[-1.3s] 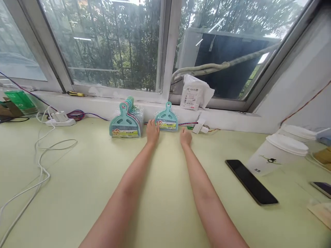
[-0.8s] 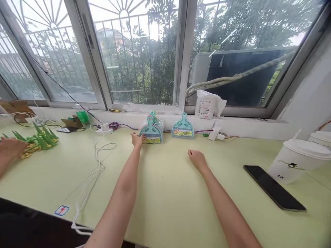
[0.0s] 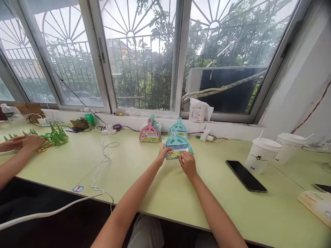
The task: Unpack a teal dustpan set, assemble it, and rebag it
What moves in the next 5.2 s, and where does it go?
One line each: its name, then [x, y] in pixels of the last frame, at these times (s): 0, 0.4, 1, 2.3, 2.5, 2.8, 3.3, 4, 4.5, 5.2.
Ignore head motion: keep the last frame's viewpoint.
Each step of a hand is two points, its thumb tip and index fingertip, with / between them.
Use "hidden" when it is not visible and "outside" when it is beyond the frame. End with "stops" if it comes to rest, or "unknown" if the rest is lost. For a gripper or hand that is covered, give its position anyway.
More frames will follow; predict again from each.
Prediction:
teal dustpan: [178, 145] [180, 148] [178, 155] [183, 157] [189, 153] [186, 152] [177, 155] [187, 159] [178, 160] [170, 161]
teal brush with blue bristles: [177, 143] [178, 147] [176, 153] [181, 155] [187, 152] [184, 150] [176, 153] [182, 156] [182, 155] [202, 166]
colorful label card: [176, 154] [183, 157] [185, 160] [190, 160] [196, 158] [193, 156] [211, 156] [225, 166] stops
clear plastic bag: [177, 146] [179, 150] [175, 154] [154, 149] [132, 153] [134, 151] stops
left hand: [171, 147]/[169, 144] [179, 152]/[177, 150] [162, 145]/[165, 148] [148, 148]/[146, 145] [139, 147]/[126, 144] [171, 148]/[173, 148] [169, 148]/[170, 151] [178, 152]/[180, 149] [177, 154]/[177, 150] [161, 153]/[160, 155]
right hand: [180, 155]/[178, 158] [186, 152]/[188, 155] [184, 157]/[188, 154] [190, 157]/[194, 153] [195, 155]/[201, 154] [192, 154]/[197, 153] [214, 152]/[208, 155] [182, 153]/[183, 152] [183, 151]/[185, 153] [199, 161]/[201, 161]

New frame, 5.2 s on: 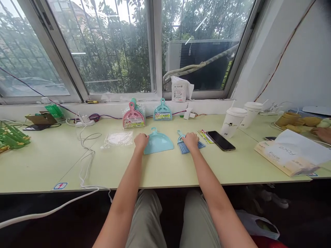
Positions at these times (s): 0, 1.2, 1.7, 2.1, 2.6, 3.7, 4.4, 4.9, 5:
teal dustpan: [158, 143] [176, 144] [177, 143] [176, 143] [175, 139] [156, 132] [162, 131] [171, 130] [171, 129]
teal brush with blue bristles: [186, 142] [175, 143] [175, 142] [175, 142] [172, 137] [155, 131] [160, 129] [169, 128] [169, 127]
colorful label card: [205, 136] [205, 136] [205, 136] [205, 136] [205, 136] [173, 134] [166, 135] [174, 131] [174, 131]
left hand: [147, 136]/[147, 139] [160, 141]/[163, 138] [160, 141]/[163, 141] [160, 142]/[163, 141] [171, 136]/[168, 132] [153, 132]/[150, 130] [162, 135]/[158, 129] [141, 131]/[138, 127] [136, 136]/[133, 131]
right hand: [183, 137]/[186, 137] [169, 141]/[170, 140] [170, 141]/[170, 141] [170, 141]/[170, 141] [171, 130]/[172, 131] [173, 135]/[173, 133] [169, 133]/[176, 127] [175, 132]/[178, 129] [177, 132]/[180, 128]

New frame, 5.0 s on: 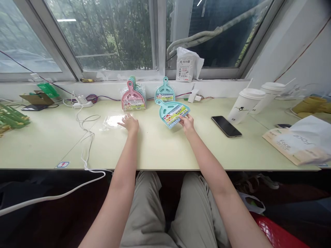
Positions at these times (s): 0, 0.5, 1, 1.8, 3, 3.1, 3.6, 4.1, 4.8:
teal brush with blue bristles: [171, 110] [177, 109] [171, 114] [168, 117] [165, 110] [166, 109] [167, 107] [169, 105] [177, 108]
clear plastic bag: [115, 122] [157, 115] [142, 117] [141, 112] [145, 105] [147, 106] [159, 108] [164, 108] [174, 111]
left hand: [135, 119]/[132, 114] [150, 121]/[154, 123] [153, 120]/[153, 121] [146, 117]/[151, 114] [150, 109]/[149, 103] [155, 110]/[155, 107] [161, 113]/[164, 110] [167, 115]/[162, 110] [171, 116]/[164, 108]
right hand: [179, 116]/[182, 112] [185, 115]/[188, 110] [180, 116]/[183, 112] [177, 119]/[180, 114] [174, 116]/[177, 113] [174, 115]/[177, 113] [174, 114]/[176, 113] [176, 115]/[178, 112] [189, 110]/[185, 112]

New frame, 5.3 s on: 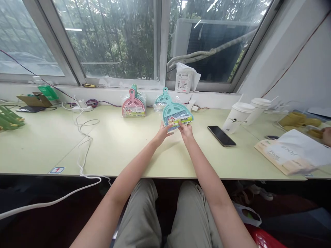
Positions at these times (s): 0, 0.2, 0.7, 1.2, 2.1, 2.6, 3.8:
teal dustpan: [176, 114] [175, 115] [172, 115] [171, 114] [173, 114] [174, 114] [167, 121]
teal brush with blue bristles: [176, 112] [174, 113] [171, 113] [170, 112] [172, 113] [173, 113] [166, 119]
colorful label card: [180, 121] [178, 122] [175, 122] [175, 120] [176, 120] [178, 120] [168, 125]
clear plastic bag: [174, 115] [173, 116] [172, 117] [171, 116] [173, 118] [174, 118] [166, 123]

